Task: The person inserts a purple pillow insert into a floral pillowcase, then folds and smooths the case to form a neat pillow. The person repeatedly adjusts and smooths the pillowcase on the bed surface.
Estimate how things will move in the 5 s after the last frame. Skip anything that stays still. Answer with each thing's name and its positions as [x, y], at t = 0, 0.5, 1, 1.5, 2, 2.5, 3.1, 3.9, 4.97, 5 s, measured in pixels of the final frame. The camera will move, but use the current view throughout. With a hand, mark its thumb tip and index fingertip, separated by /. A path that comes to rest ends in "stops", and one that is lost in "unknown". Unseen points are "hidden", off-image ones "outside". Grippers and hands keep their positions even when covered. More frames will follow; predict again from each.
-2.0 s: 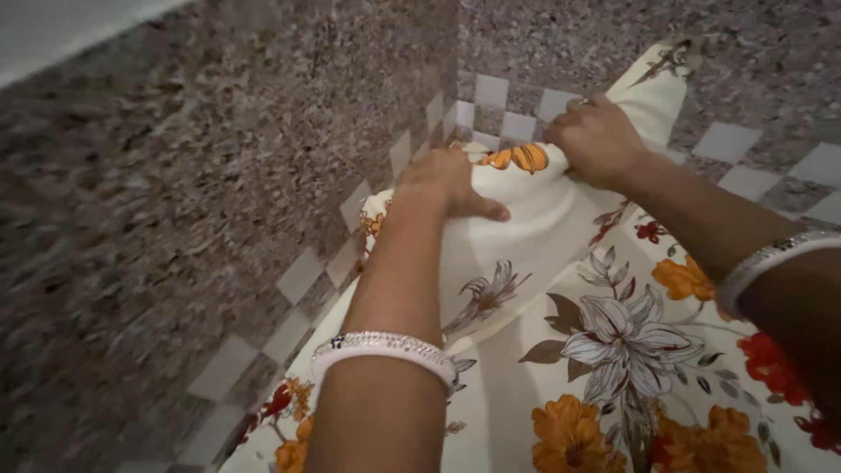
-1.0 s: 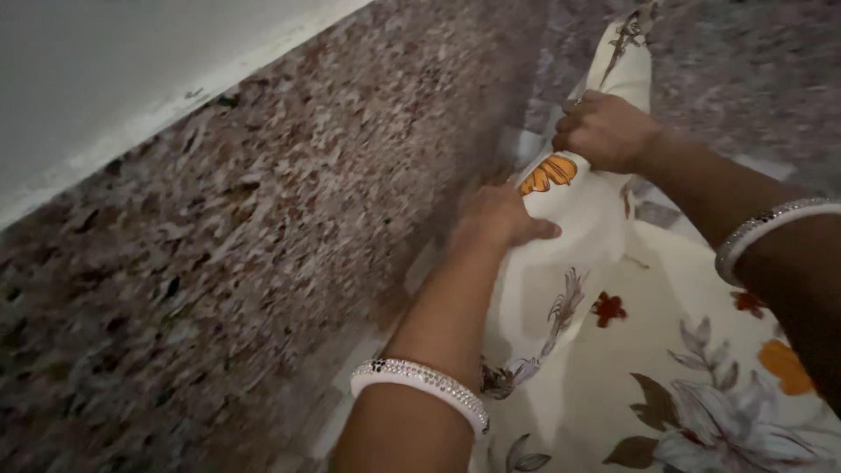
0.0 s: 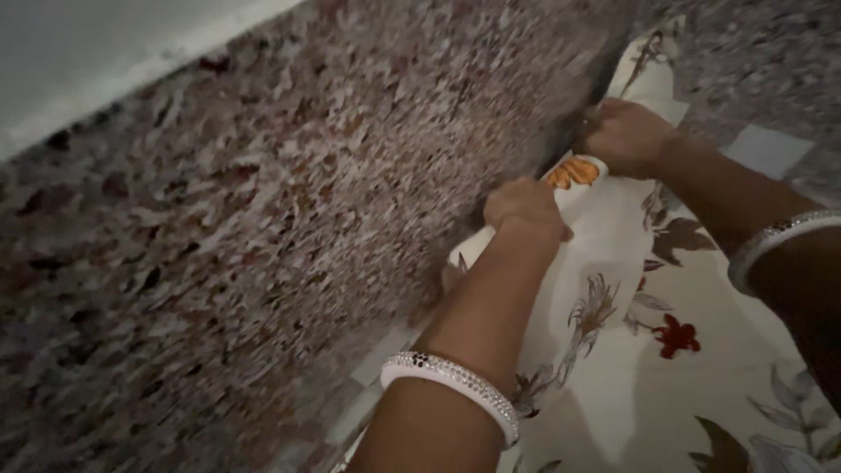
pillow in cream floral pillowcase: [591, 250] [580, 244] [561, 250] [563, 256] [561, 270] [551, 266] [540, 284] [550, 262] [541, 268] [541, 269]
left hand: [571, 237]/[537, 205] [531, 216]/[523, 200] [464, 233]/[462, 246] [494, 235]/[489, 221] [510, 245]/[509, 232] [506, 235]/[512, 228] [474, 217]/[477, 191] [444, 249]/[448, 239] [431, 223]/[438, 221] [430, 222]/[437, 220]
right hand: [600, 153]/[586, 148] [599, 155]/[586, 101] [579, 238]/[611, 189] [590, 240]/[598, 162] [579, 245]/[545, 214] [559, 206]/[527, 158] [522, 214]/[530, 199] [482, 343]/[504, 333] [523, 399]/[543, 392] [519, 400]/[542, 394]

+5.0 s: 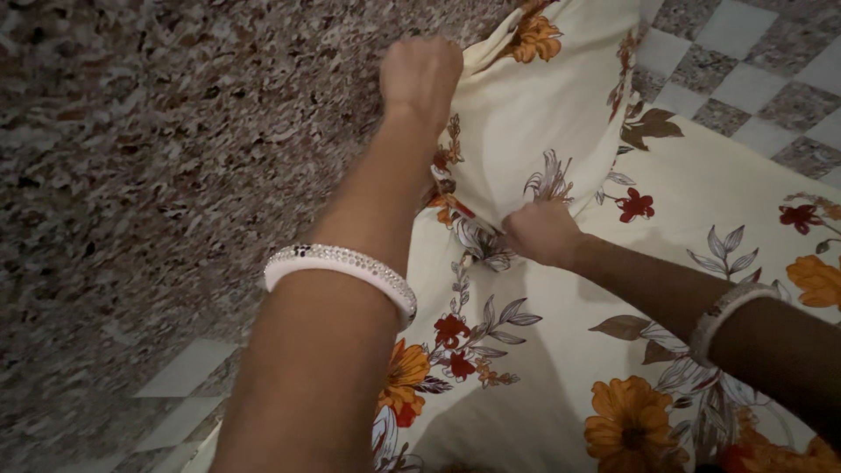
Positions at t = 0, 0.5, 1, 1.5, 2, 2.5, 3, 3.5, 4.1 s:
pillow in cream floral pillowcase: [526, 118] [530, 120] [529, 131] [523, 128] [529, 138] [539, 140] [532, 134] [568, 122] [555, 124]
left hand: [430, 71]/[436, 72] [432, 110]/[429, 107] [487, 105]/[470, 83] [475, 147]/[458, 107] [498, 124]/[478, 82] [520, 160]/[478, 112] [505, 148]/[474, 113] [557, 51]/[553, 33] [579, 24]/outside
right hand: [500, 240]/[520, 237] [460, 214]/[474, 204] [534, 89]/[511, 57] [537, 63]/[512, 46] [514, 87]/[493, 61] [534, 85]/[503, 70] [540, 85]/[510, 66] [608, 10]/[588, 6] outside

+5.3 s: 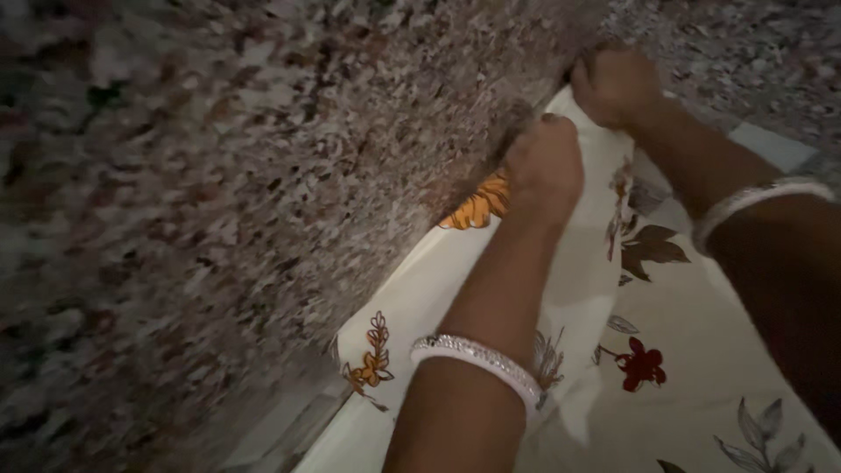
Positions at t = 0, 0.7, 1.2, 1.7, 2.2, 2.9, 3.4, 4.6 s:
pillow in cream floral pillowcase: [526, 256] [507, 264] [505, 263] [497, 265] [503, 272] [498, 272] [503, 267] [485, 262]
left hand: [560, 145]/[558, 139] [585, 212]/[597, 148] [523, 317]/[504, 210] [453, 389]/[463, 276] [354, 363]/[376, 320] [375, 316]/[372, 305] [391, 296]/[390, 285] [487, 417]/[535, 392]
right hand: [580, 70]/[590, 72] [569, 146]/[599, 118] [546, 166]/[576, 144] [470, 239]/[515, 197] [447, 273]/[482, 220] [414, 378]/[423, 330] [438, 291]/[460, 256] [533, 372]/[494, 364]

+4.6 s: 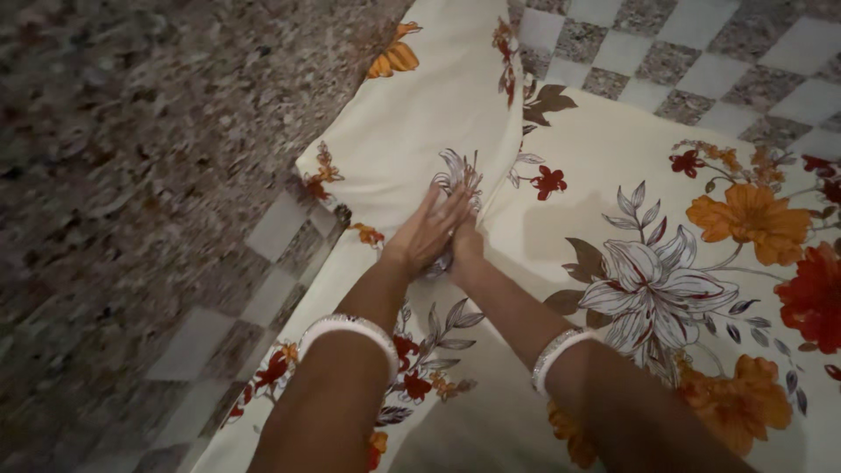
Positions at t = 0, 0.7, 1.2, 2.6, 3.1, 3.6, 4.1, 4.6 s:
pillow in cream floral pillowcase: [420, 131] [427, 119] [420, 123] [453, 67] stops
left hand: [443, 237]/[473, 209] [474, 249]/[487, 205] [509, 175]/[515, 148] [550, 113]/[552, 95] [553, 121]/[557, 102] [567, 123]/[572, 114] [570, 107]/[568, 102] [575, 112]/[581, 99]
right hand: [474, 207]/[447, 219] [494, 179]/[492, 186] [547, 93]/[503, 117] [551, 129]/[556, 100] [557, 131]/[558, 109] [617, 119]/[618, 100] [611, 119]/[612, 114] [605, 115]/[610, 87]

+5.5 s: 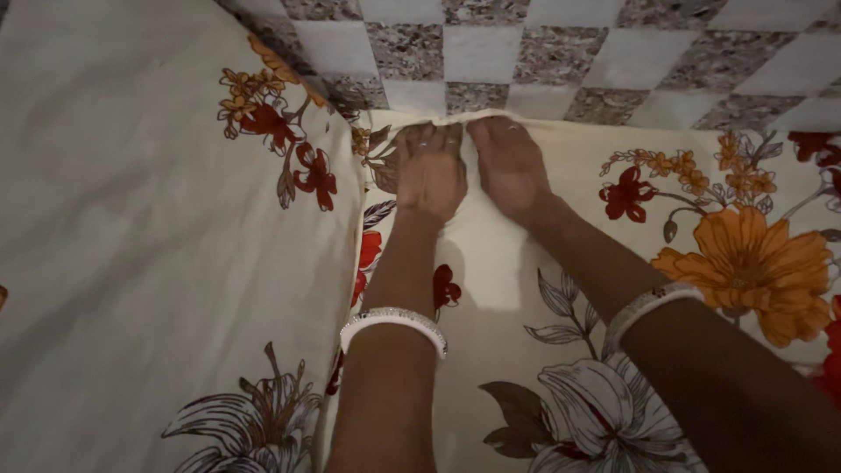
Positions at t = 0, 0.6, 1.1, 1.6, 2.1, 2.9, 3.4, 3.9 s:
left hand: [456, 164]/[452, 125] [459, 159]/[457, 141] [459, 147]/[448, 143] [450, 131]/[435, 145] [423, 143]/[421, 121] [381, 149]/[377, 140] [434, 158]/[441, 127] [581, 187]/[590, 149]
right hand: [485, 155]/[474, 132] [471, 165]/[473, 142] [460, 149]/[471, 141] [459, 132]/[475, 141] [463, 131]/[474, 151] [409, 161]/[414, 128] [515, 157]/[501, 140] [652, 174]/[656, 168]

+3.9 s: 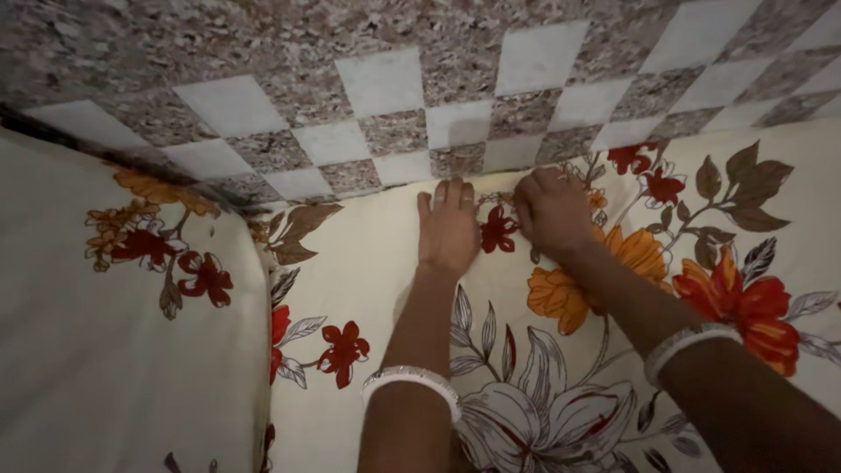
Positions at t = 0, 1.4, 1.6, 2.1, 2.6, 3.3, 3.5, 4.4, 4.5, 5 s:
pillow in cream floral pillowcase: [118, 328] [118, 328] [118, 328] [118, 328] [118, 328] [165, 346] [168, 335] [146, 350] [149, 334] [166, 327]
left hand: [468, 224]/[466, 189] [593, 268]/[580, 204] [511, 293]/[506, 226] [249, 396]/[262, 331] outside outside outside outside outside outside
right hand: [520, 202]/[521, 196] [620, 210]/[642, 172] [564, 217]/[575, 166] [432, 329]/[411, 291] outside/[93, 399] outside outside outside outside outside

